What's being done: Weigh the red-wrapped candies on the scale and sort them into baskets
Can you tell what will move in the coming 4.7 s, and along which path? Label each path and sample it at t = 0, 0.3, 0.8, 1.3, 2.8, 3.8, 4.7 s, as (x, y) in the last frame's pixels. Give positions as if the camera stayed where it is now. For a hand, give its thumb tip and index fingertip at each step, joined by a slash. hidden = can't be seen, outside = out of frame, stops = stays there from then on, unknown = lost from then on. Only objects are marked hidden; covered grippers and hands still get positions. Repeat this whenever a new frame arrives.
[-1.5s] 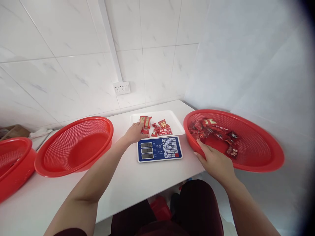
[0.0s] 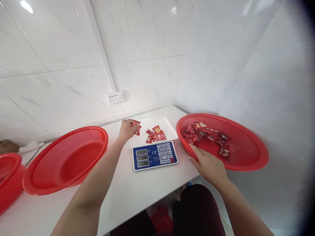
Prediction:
bunch of red and gold candy packets: (135, 126) (101, 128) hidden hidden (88, 158) stops
small red candy: (150, 136) (150, 136) (150, 136) (150, 136) (123, 128) (97, 152) (97, 152)
bunch of red patterned candy packets: (158, 134) (158, 134) (158, 134) (158, 134) (158, 134) (161, 134) (93, 155)
left hand: (137, 125)/(134, 125) (106, 128)/(102, 131) unknown

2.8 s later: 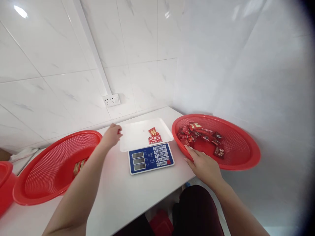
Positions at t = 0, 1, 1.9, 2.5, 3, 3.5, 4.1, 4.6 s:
small red candy: (119, 132) (92, 157) stops
bunch of red patterned candy packets: (155, 136) (157, 136) (88, 161) stops
handful of red and orange candies: hidden hidden hidden hidden hidden (195, 139) (197, 146) (199, 140)
left hand: (122, 134)/(122, 132) (160, 139)/(159, 133) (93, 139)/(89, 137) (142, 145)/(139, 137) (144, 142)/(143, 136) (138, 140)/(137, 134) stops

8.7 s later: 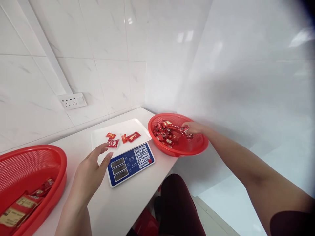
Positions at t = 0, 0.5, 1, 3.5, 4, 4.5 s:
bunch of dark red candies: (163, 137) (136, 132) (124, 142) stops
dark red candy packet: hidden (143, 140) (138, 130) hidden hidden hidden
left hand: (111, 152)/(108, 144) (86, 152)/(85, 147) (84, 153)/(82, 147) unknown

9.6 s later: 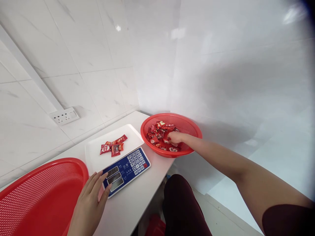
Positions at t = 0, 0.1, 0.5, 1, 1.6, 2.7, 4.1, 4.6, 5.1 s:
red candy with white label: hidden hidden hidden hidden (141, 175) (129, 177) (131, 181) (108, 189) (118, 182)
left hand: (109, 186)/(106, 174) (109, 186)/(106, 174) (110, 186)/(107, 174) (110, 186)/(107, 175) (141, 178)/(139, 167) (127, 177)/(125, 174) (130, 184)/(130, 179) (106, 191)/(107, 185) (116, 183)/(113, 181)

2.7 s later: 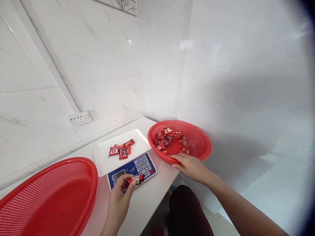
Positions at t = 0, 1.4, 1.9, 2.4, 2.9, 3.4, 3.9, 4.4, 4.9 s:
red candy with white label: (136, 180) (139, 184) (117, 190) (127, 184) (135, 161) (129, 146) hidden hidden hidden
left hand: (135, 180)/(133, 177) (138, 187)/(138, 183) (115, 191)/(116, 186) (126, 184)/(122, 183) (115, 187)/(113, 180) (109, 194)/(111, 187) (99, 208)/(102, 201) (102, 207)/(106, 200) (103, 207)/(107, 200)
right hand: (174, 163)/(171, 157) (137, 193)/(137, 187) unknown

